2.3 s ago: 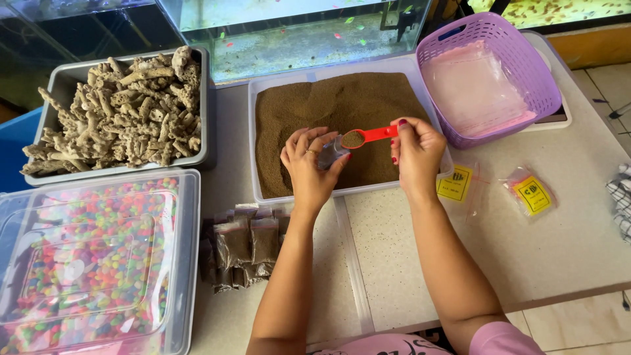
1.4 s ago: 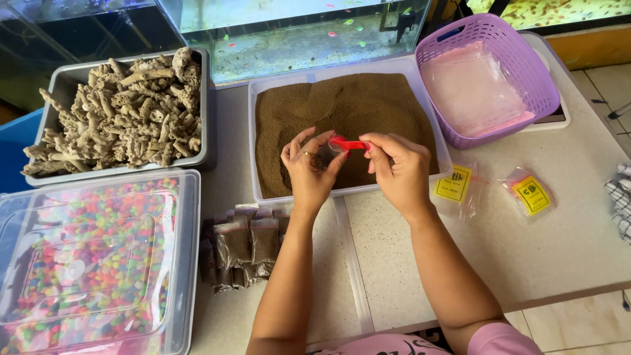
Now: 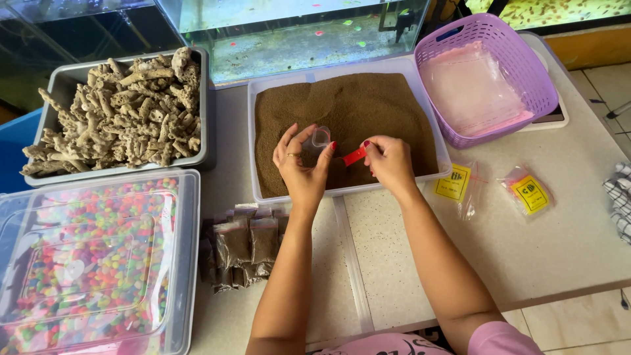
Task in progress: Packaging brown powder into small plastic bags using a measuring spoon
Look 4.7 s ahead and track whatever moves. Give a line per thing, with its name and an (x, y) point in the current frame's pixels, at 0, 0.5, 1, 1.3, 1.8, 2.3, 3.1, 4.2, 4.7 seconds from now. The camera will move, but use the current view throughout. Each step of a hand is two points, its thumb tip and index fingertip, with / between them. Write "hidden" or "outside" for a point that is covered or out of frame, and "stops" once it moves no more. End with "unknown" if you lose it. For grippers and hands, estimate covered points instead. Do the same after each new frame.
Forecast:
red measuring spoon: (354, 156) (363, 143) (376, 131) (367, 137) (368, 139) (364, 141) (365, 140) (360, 141) (357, 141)
small clear zip bag: (317, 141) (320, 142) (328, 144) (332, 147) stops
left hand: (334, 145)/(313, 131) (336, 146)/(316, 132) (343, 151)/(326, 133) (345, 155)/(331, 134) stops
right hand: (367, 145)/(361, 149) (389, 133)/(381, 133) (408, 123)/(401, 121) (400, 128)/(391, 124) (397, 130)/(390, 125) (394, 131)/(388, 125) (395, 130)/(389, 125) (384, 134)/(378, 130) (380, 136)/(373, 134)

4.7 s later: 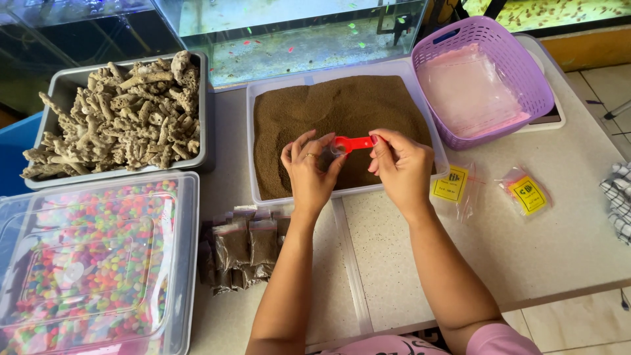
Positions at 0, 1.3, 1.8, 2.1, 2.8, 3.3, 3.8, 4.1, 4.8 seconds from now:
red measuring spoon: (354, 143) (351, 165) (354, 159) (362, 148) (368, 136) (363, 140) stops
small clear zip bag: (330, 153) (313, 143) (313, 143) (314, 143) (328, 146) stops
left hand: (345, 159)/(333, 138) (328, 144)/(309, 137) (327, 144)/(308, 137) (329, 146)/(310, 137) (341, 153)/(325, 137) (343, 156)/(330, 137) stops
right hand: (377, 138)/(371, 136) (365, 150)/(360, 152) (371, 148)/(363, 151) (385, 138)/(378, 138) (399, 128)/(391, 125) (393, 131)/(385, 129) stops

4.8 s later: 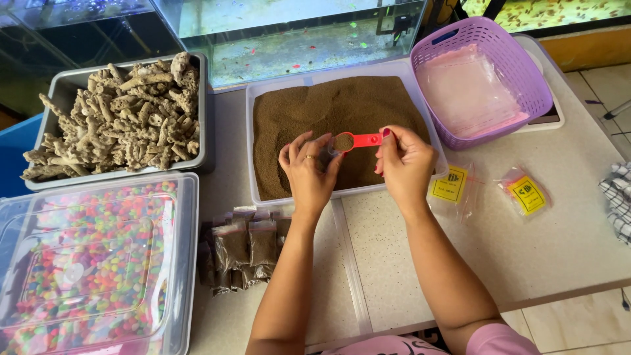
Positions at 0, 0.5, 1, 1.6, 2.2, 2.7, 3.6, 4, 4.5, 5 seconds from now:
red measuring spoon: (361, 140) (358, 141) (356, 141) (353, 141) (368, 146) (359, 167) (358, 171) (375, 171) stops
left hand: (342, 158)/(330, 139) (343, 157)/(330, 139) (343, 157)/(330, 139) (344, 155)/(329, 140) (343, 152)/(328, 141) (344, 151)/(328, 140) (347, 153)/(331, 145) (345, 152)/(332, 147) (349, 158)/(322, 132) (327, 146)/(324, 135)
right hand: (387, 134)/(380, 129) (382, 133)/(376, 130) (378, 133)/(372, 132) (377, 134)/(368, 135) (385, 134)/(381, 133) (370, 160)/(369, 170) (344, 173)/(347, 143) (336, 168)/(334, 145) (337, 161)/(331, 143) (334, 163)/(333, 146)

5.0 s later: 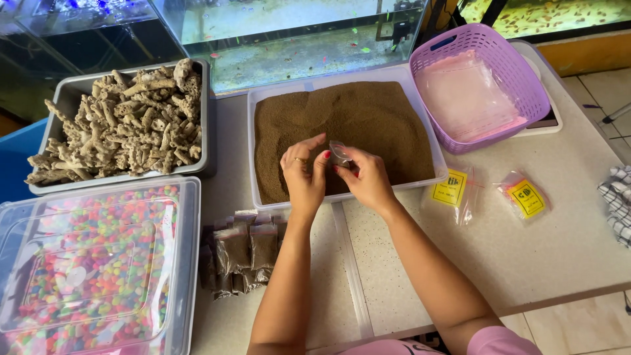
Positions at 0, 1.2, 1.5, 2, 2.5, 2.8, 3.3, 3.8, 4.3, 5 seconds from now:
small clear zip bag: (338, 155) (335, 161) (339, 160) (340, 164) (340, 164) (339, 165) (341, 165) (343, 169) (344, 165) (346, 170)
left hand: (328, 150)/(324, 139) (327, 151)/(323, 158) (334, 153)/(330, 151) (340, 156)/(336, 158) (340, 156)/(336, 160) (339, 157)/(336, 161) (339, 156)/(339, 161) (343, 158)/(336, 162) (355, 168)/(347, 147) (358, 177)/(344, 169)
right hand: (334, 166)/(333, 150) (342, 157)/(343, 158) (347, 153)/(346, 155) (342, 157)/(343, 156) (343, 158)/(343, 158) (342, 158)/(342, 157) (344, 157)/(346, 160) (345, 158)/(352, 162) (348, 160)/(352, 165) (358, 155)/(356, 166)

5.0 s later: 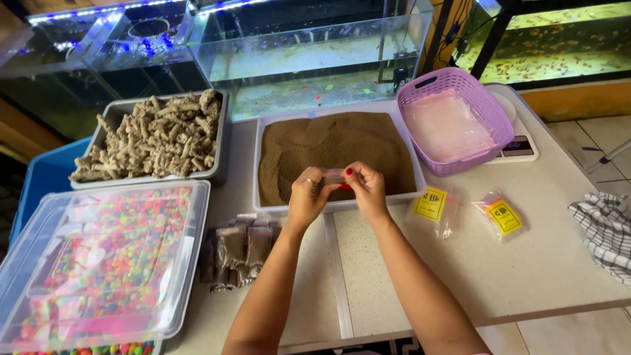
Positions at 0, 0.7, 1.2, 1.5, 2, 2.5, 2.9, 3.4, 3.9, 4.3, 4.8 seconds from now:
small clear zip bag: (333, 180) (236, 250) (193, 269) hidden hidden hidden hidden hidden hidden hidden hidden
small clear zip bag: hidden hidden hidden hidden hidden hidden hidden (449, 208) (458, 203) (494, 195) (343, 188)
left hand: (342, 185)/(330, 178) (267, 236)/(257, 225) (219, 251)/(209, 251) (230, 251)/(216, 248) (229, 254)/(202, 241) (239, 258)/(237, 249) (240, 258)/(244, 252) (245, 262)/(250, 255) (255, 256)/(261, 251) (304, 212)/(309, 208) (332, 209)/(330, 192)
right hand: (344, 168)/(343, 178) (379, 193)/(372, 205) (346, 206)/(344, 217) (336, 213)/(336, 223) (331, 222)/(334, 229) (440, 200)/(438, 195) (447, 208)/(448, 208) (449, 211)/(444, 212) (459, 206)/(454, 209) (496, 202)/(488, 204) (351, 190)/(346, 196)

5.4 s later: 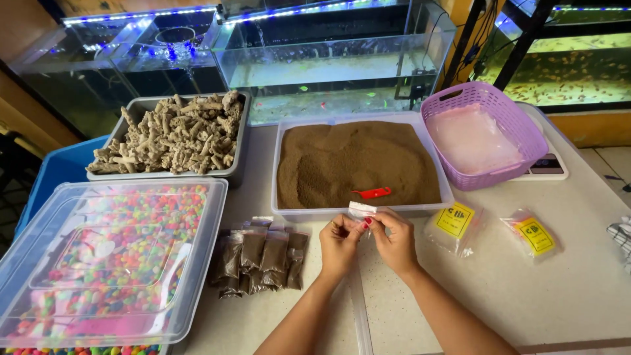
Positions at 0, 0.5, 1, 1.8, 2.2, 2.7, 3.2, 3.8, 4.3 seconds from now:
small clear zip bag: (361, 216) (363, 228) (365, 226) (363, 230) (363, 229) (364, 226) (355, 217) (364, 217) (366, 215)
left hand: (367, 222)/(360, 230) (359, 219)/(360, 214) (363, 218)/(365, 215) (362, 216)/(363, 218) (362, 219)/(359, 222) (361, 216)/(360, 209) (361, 216)/(358, 221) (361, 219)/(359, 219) (366, 219)/(364, 217)
right hand: (369, 216)/(365, 221) (366, 216)/(361, 219) (373, 215)/(369, 216) (364, 221)/(368, 227) (364, 221)/(358, 221) (366, 219)/(368, 224) (356, 227)/(358, 227) (368, 218)/(369, 226) (371, 216)/(374, 222)

